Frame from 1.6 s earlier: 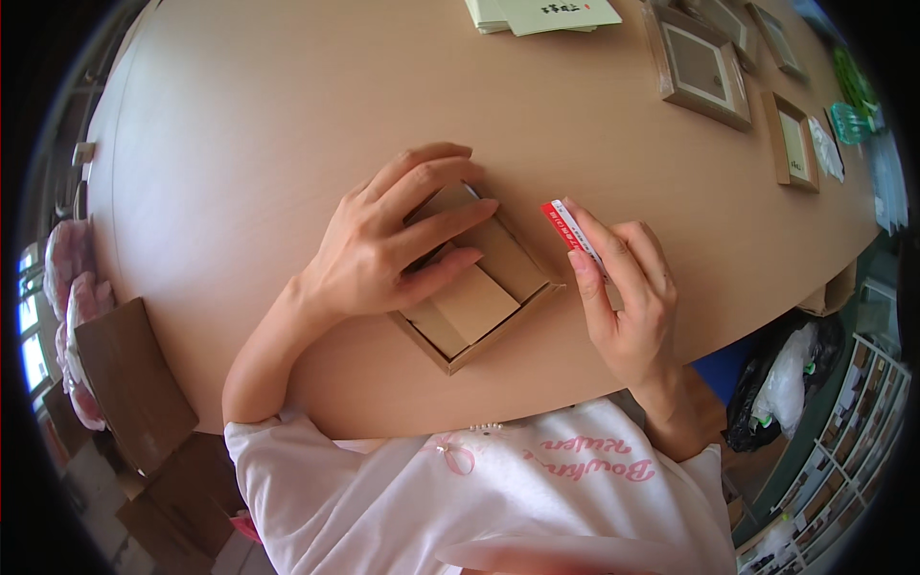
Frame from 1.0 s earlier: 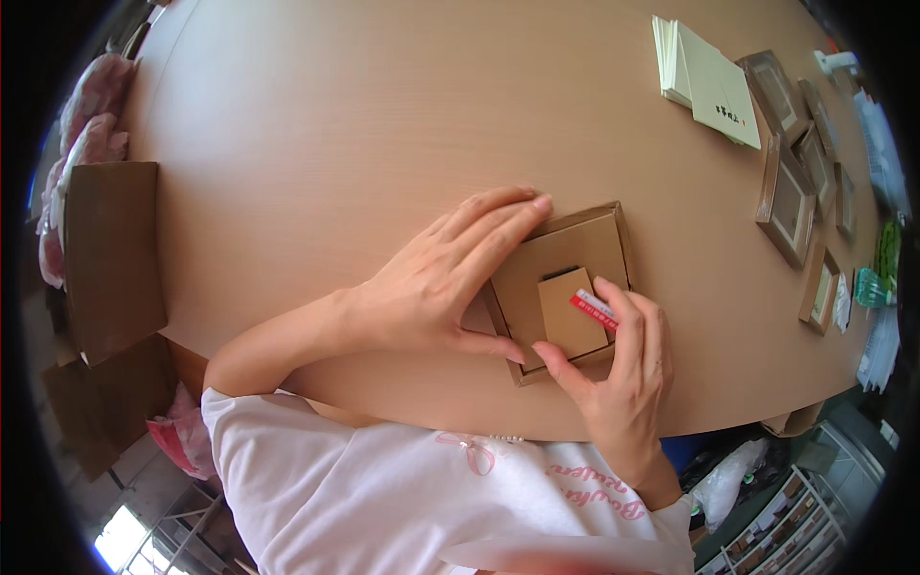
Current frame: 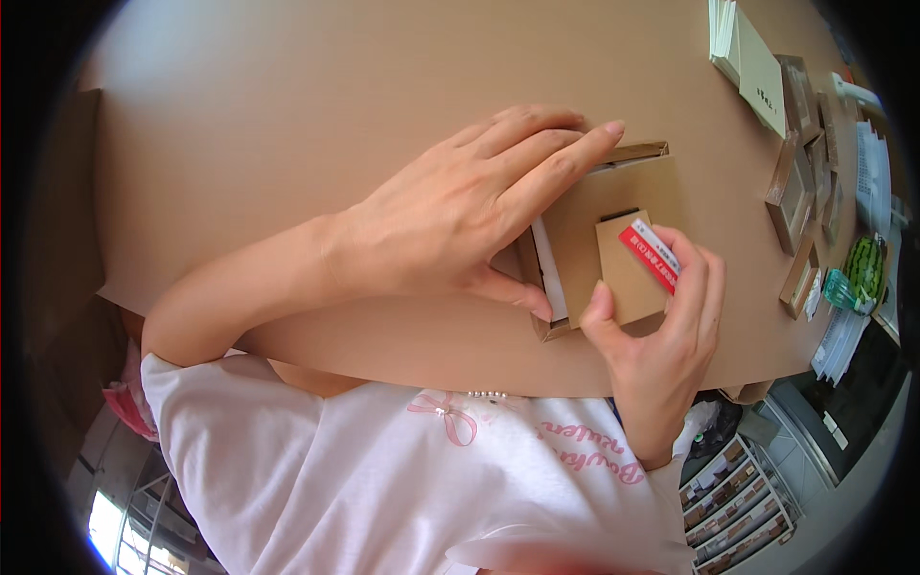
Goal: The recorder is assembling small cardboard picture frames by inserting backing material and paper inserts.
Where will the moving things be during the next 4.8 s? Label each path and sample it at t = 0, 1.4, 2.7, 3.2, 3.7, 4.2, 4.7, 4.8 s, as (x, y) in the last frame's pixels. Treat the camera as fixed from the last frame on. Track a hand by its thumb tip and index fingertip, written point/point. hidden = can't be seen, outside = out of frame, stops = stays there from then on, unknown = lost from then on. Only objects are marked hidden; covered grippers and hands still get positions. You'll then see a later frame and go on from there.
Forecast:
brown picture frame: (597, 241) (574, 219) (577, 244) (581, 245) (593, 215) (627, 183) (619, 177) (619, 178)
cardboard backing board with stand: (615, 241) (575, 222) (578, 245) (583, 246) (593, 218) (629, 184) (620, 178) (619, 179)
small red and white blade case: (653, 254) (697, 232) (688, 226) (688, 229) (730, 187) (708, 149) stops
left hand: (537, 316)/(614, 125) (520, 331)/(603, 276) (538, 335)/(599, 300) (545, 333)/(605, 301) (530, 310)/(591, 296) (607, 285)/(637, 123) (604, 283)/(621, 110) (606, 284)/(621, 110)
right hand: (602, 286)/(655, 230) (683, 224)/(673, 216) (664, 227)/(671, 224) (659, 231)/(679, 227) (717, 189)/(725, 192) (685, 141)/(693, 151) (680, 153)/(702, 154) (679, 155)/(701, 155)

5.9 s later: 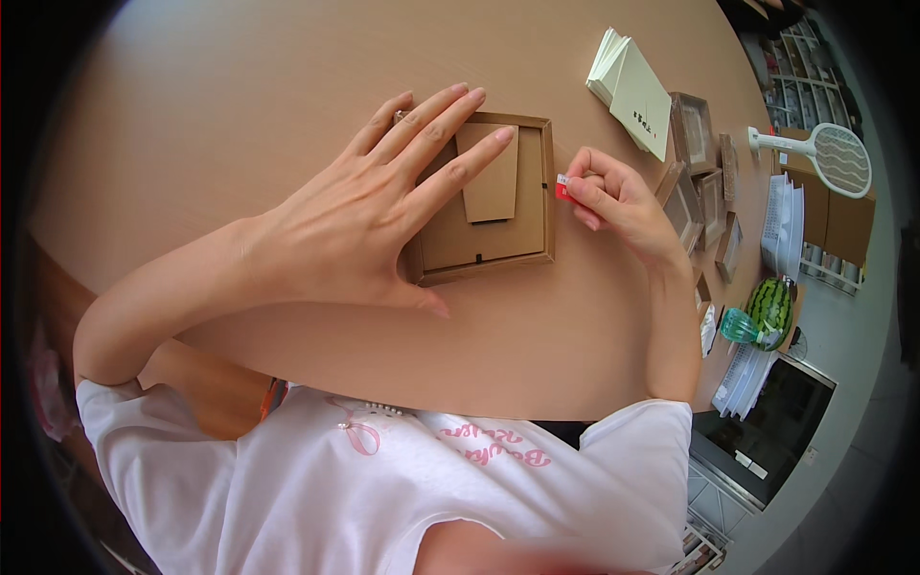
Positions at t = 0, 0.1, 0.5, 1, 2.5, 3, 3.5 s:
brown picture frame: (477, 197) (480, 195) (473, 197) (481, 199) (582, 177) (630, 208) (671, 269)
calligraphy paper insert with white back: hidden hidden hidden hidden (585, 172) (632, 206) (672, 268)
white square frame mat: hidden hidden hidden hidden (585, 172) (632, 206) (672, 268)
left hand: (434, 295)/(507, 131) (434, 290)/(508, 131) (432, 284)/(502, 135) (446, 284)/(507, 144) (568, 14)/(589, 162) (642, 80)/(614, 189) (705, 189)/(651, 231)
right hand: (563, 183)/(567, 192) (557, 184)/(563, 194) (557, 188)/(568, 197) (554, 191)/(570, 204) (649, 237)/(629, 186) (669, 269)/(657, 222) (692, 326)/(689, 282)

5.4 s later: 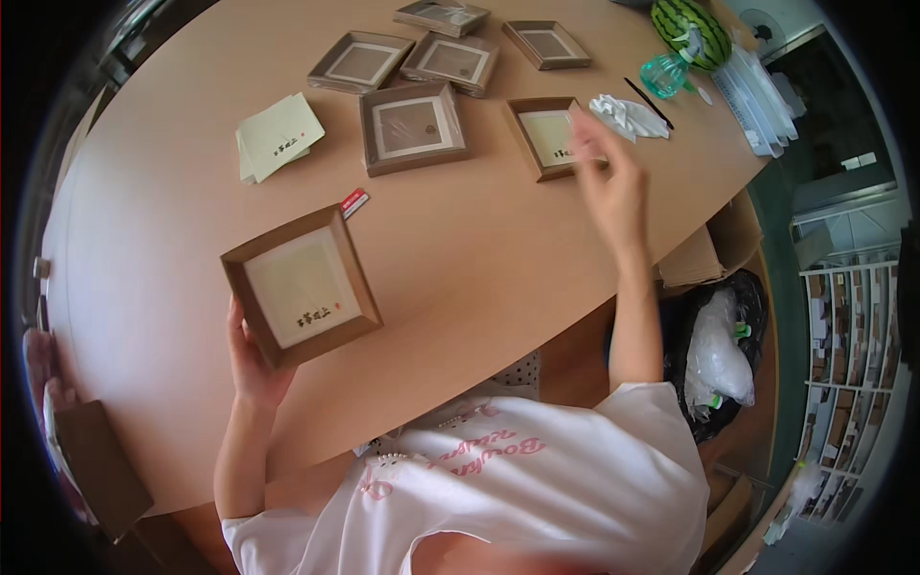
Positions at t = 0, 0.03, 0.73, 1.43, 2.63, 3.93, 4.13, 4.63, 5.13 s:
brown picture frame: (302, 287) (301, 284) (449, 209) (456, 207) (454, 205) (325, 315) (329, 316) (335, 312) (340, 314)
small red and white blade case: (352, 203) (352, 203) (352, 203) (352, 203) (352, 203) (352, 203) (351, 210) (388, 284) (388, 282)
calligraphy paper insert with white back: (302, 289) (301, 285) (447, 210) (457, 204) (457, 196) hidden hidden hidden hidden
crumpled white wiping cloth: (630, 116) (630, 116) (484, 154) (547, 152) (465, 256) (538, 189) stops
white square frame mat: (302, 289) (301, 285) (447, 210) (457, 204) (457, 196) hidden hidden hidden hidden
left hand: (229, 296)/(275, 264) (224, 299)/(267, 267) (365, 189)/(423, 188) (361, 188)/(425, 176) (373, 181)/(443, 184) (373, 342)/(338, 293) (390, 362)/(327, 283) (380, 375)/(288, 286) (384, 372)/(294, 290)
right hand: (572, 155)/(573, 135) (611, 127)/(617, 109) (506, 168)/(498, 148) (581, 191)/(554, 153) (483, 288)/(447, 266) (416, 212)/(395, 190) (371, 214)/(346, 198) (391, 277)/(379, 266) (385, 281)/(386, 276)

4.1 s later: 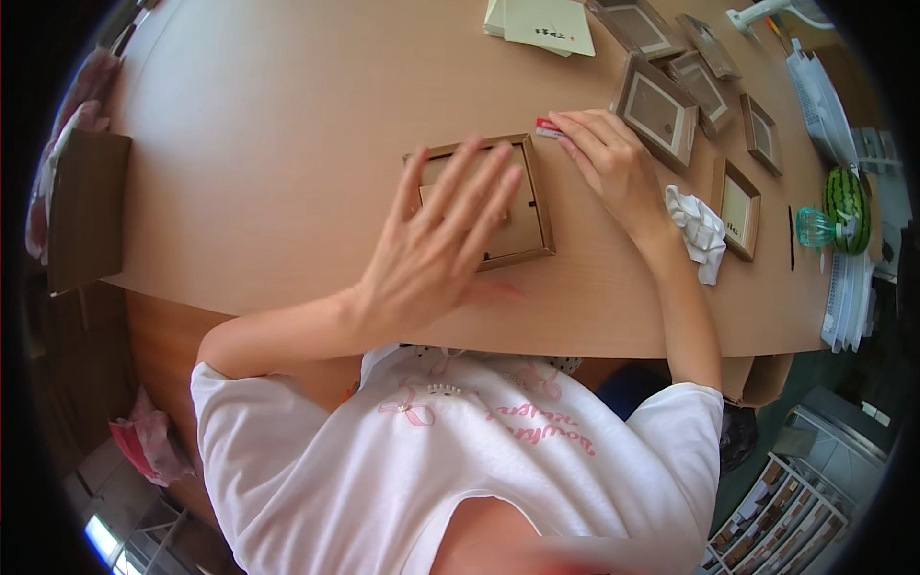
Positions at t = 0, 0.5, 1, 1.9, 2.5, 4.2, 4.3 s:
brown picture frame: (480, 204) (491, 205) (494, 209) (496, 211) (498, 211) (501, 209) (500, 197)
cardboard backing board with stand: (480, 204) (491, 207) (495, 211) (497, 214) (500, 213) (503, 212) (503, 200)
small red and white blade case: (556, 128) (568, 216) (560, 213) (555, 213) (565, 211) (549, 164) (546, 226)
left hand: (501, 284)/(512, 174) (491, 291)/(460, 148) (500, 291)/(460, 156) (501, 288)/(467, 160) (504, 286)/(469, 159) (471, 274)/(484, 139) (478, 256)/(472, 128)
right hand: (567, 145)/(558, 116) (566, 212)/(568, 196) (551, 210)/(556, 207) (552, 210)/(559, 213) (561, 203)/(567, 212) (553, 172)/(551, 158) (551, 233)/(545, 211)

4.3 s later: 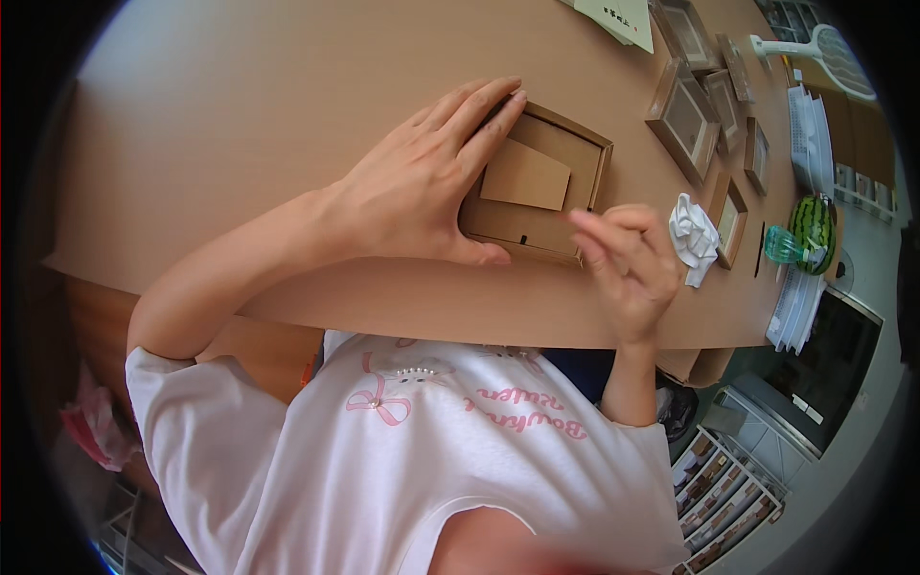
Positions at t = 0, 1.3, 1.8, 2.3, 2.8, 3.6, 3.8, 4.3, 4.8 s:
cardboard backing board with stand: (533, 183) (536, 182) (540, 190) (537, 178) (362, 25) (338, 69) stops
small red and white blade case: (589, 227) (534, 254) (643, 230) (661, 208) (666, 230) hidden hidden hidden hidden
left hand: (493, 241)/(519, 94) (496, 245)/(530, 94) (507, 251)/(559, 115) (519, 192)/(539, 143) (313, 27)/(371, 28) (276, 66)/(297, 4) (469, 256)/(513, 98) (499, 253)/(507, 96) (497, 250)/(506, 106)
right hand: (579, 229)/(586, 209) (517, 259)/(528, 241) (611, 225)/(620, 213) (649, 201)/(650, 189) (634, 224)/(653, 197) (578, 155)/(578, 145) (546, 133)/(547, 121) (532, 118)/(538, 113) (554, 132)/(555, 117)

